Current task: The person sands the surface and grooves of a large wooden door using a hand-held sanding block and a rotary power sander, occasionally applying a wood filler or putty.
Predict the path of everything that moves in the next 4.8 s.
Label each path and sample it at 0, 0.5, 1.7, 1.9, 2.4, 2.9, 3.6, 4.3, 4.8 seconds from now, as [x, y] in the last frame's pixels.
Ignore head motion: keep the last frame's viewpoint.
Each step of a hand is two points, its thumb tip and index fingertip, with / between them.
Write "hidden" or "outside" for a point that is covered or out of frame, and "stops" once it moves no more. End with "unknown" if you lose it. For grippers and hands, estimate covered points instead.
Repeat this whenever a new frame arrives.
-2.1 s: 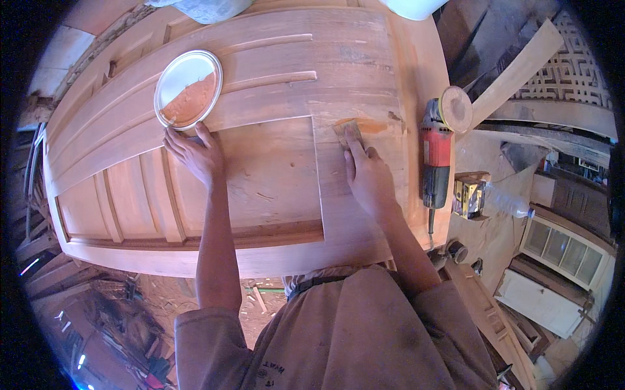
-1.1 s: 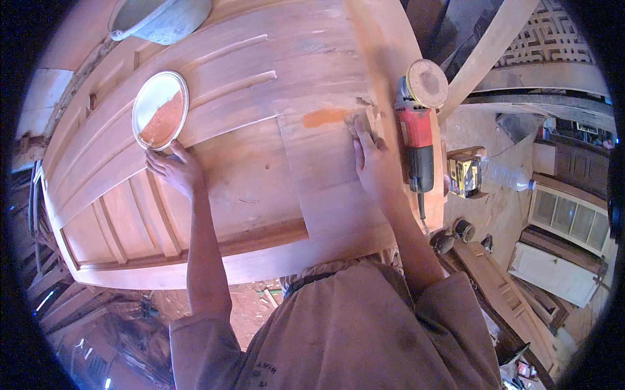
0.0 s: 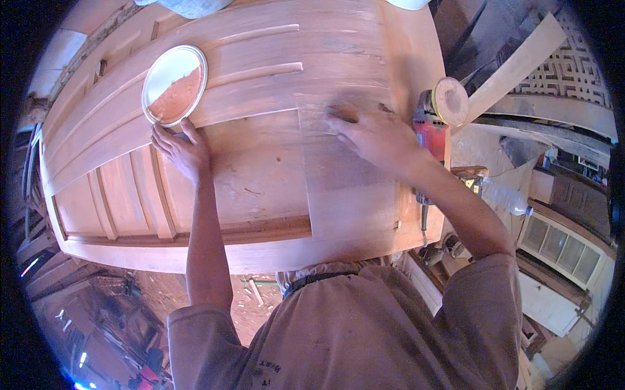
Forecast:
metal putty knife: [342, 115] [410, 129] [392, 129] [411, 145] [386, 122] [379, 117] [387, 126] [389, 126] [357, 123]
right hand: [347, 131]/[336, 117] [417, 141]/[406, 117] [401, 141]/[392, 123] [420, 154]/[412, 137] [386, 135]/[391, 110] [386, 131]/[380, 109] [387, 139]/[392, 118] [394, 134]/[388, 117] [360, 136]/[365, 111]

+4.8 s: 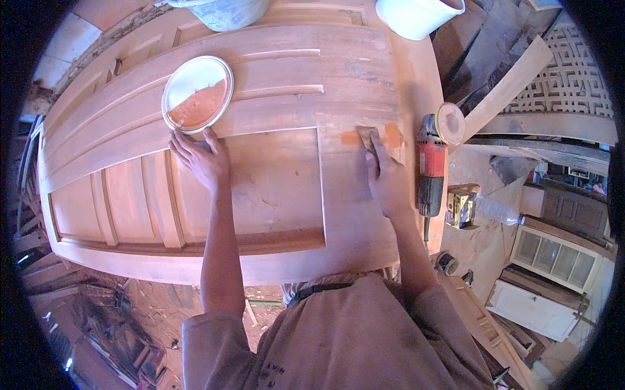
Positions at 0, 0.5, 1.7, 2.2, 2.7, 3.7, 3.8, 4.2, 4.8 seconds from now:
metal putty knife: [369, 143] [369, 138] [402, 183] [435, 66] outside outside outside [447, 33] [371, 77]
left hand: [209, 127]/[175, 131] [210, 128]/[178, 131] [164, 180]/[138, 180] [156, 178]/[143, 182] [151, 186]/[136, 190] [192, 154]/[168, 156] [194, 149]/[170, 152] [190, 155]/[167, 158] [192, 156]/[168, 156]
right hand: [372, 155]/[376, 133] [374, 152]/[371, 133] [415, 170]/[396, 186] [453, 4]/[449, 1] outside/[445, 1] outside outside [450, 21]/[441, 19] [371, 92]/[371, 71]

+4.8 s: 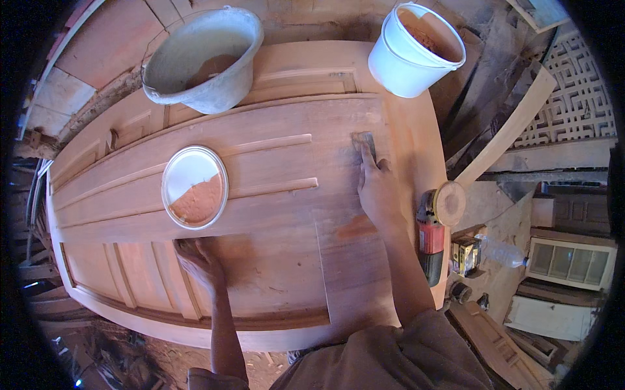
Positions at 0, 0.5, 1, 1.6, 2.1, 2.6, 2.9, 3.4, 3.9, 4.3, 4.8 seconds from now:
metal putty knife: [366, 153] [355, 138] [380, 141] [351, 137] [401, 124] [372, 128] [371, 121] [403, 127] [375, 131] [357, 113] [412, 101]
right hand: [367, 170]/[366, 145] [368, 144]/[358, 134] [386, 153]/[379, 139] [367, 144]/[356, 134] [413, 134]/[403, 121] [371, 135]/[372, 119] [378, 133]/[371, 117] [405, 129]/[395, 122] [377, 139]/[374, 124] [369, 120]/[356, 107] [420, 111]/[406, 93]

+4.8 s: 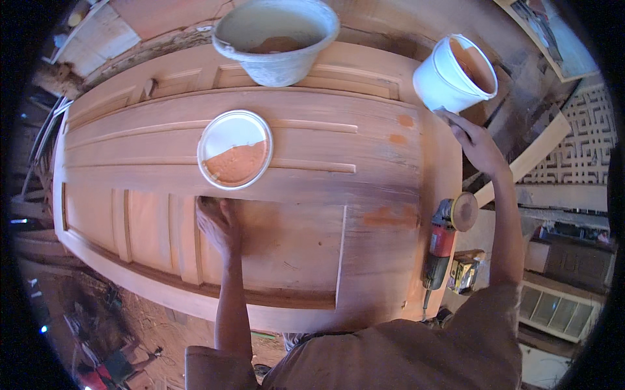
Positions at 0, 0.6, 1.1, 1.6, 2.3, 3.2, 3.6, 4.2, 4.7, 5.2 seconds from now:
metal putty knife: [447, 118] [410, 266] [425, 278] [374, 338] [330, 383] [267, 371] [175, 349] [157, 344] [127, 281] [127, 226]
left hand: [225, 201]/[199, 197] [223, 196]/[202, 193] [309, 298]/[291, 279] [294, 349]/[286, 335] [282, 356]/[283, 340] [211, 336]/[211, 329] [146, 321]/[151, 320] [115, 308]/[110, 300] [84, 241]/[80, 235] [93, 248]/[87, 240]
right hand: [452, 128]/[444, 110] [426, 249]/[409, 268] [445, 263]/[428, 282] [393, 333]/[372, 338] [347, 382]/[334, 384] [279, 372]/[262, 369] [176, 351]/[166, 337] [156, 347]/[149, 329] [124, 279]/[124, 264] [125, 223]/[129, 210]

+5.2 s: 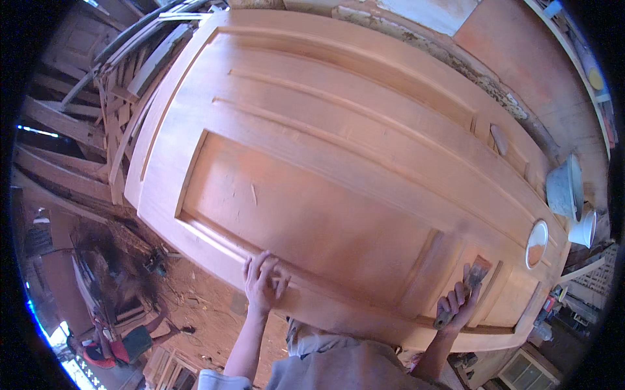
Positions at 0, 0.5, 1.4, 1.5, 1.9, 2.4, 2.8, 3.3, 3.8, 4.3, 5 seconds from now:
metal putty knife: [466, 287] [466, 279] [447, 360] [442, 373] outside outside outside outside [479, 389] [522, 354] [528, 338]
left hand: [286, 278]/[275, 263] [284, 279]/[276, 269] [275, 262]/[272, 261] [276, 259]/[273, 258] [277, 246]/[272, 234] [370, 358]/[378, 350] [440, 363]/[448, 356] [476, 362]/[484, 354] [496, 339]/[503, 329] [494, 335]/[497, 328] [495, 331]/[495, 325]
right hand: [479, 286]/[466, 267] [478, 277]/[466, 258] [459, 363]/[460, 344] [451, 377]/[454, 360] outside outside outside outside [483, 389]/[487, 381] [525, 353]/[524, 349] [534, 334]/[534, 325]

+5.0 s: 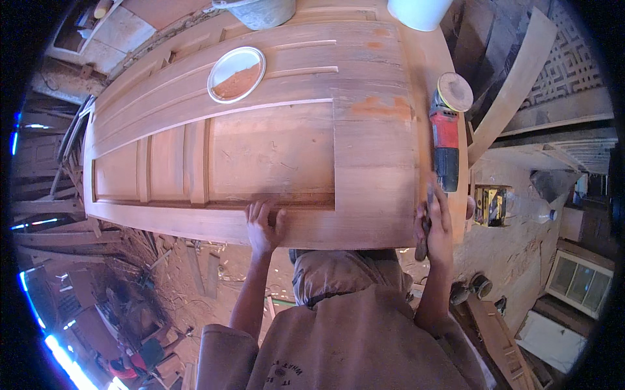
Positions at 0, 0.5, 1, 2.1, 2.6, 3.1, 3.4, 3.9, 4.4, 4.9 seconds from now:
metal putty knife: [427, 216] [381, 141] [350, 120] [344, 112] [349, 112] [376, 111] [352, 118] [347, 110] [380, 112] [423, 185]
right hand: [435, 201]/[433, 185] [383, 149]/[386, 125] [352, 133]/[348, 109] [352, 122]/[343, 117] [361, 118]/[349, 115] [382, 115]/[371, 109] [364, 126]/[349, 110] [360, 117]/[349, 109] [386, 118]/[376, 111] [425, 169]/[412, 168]

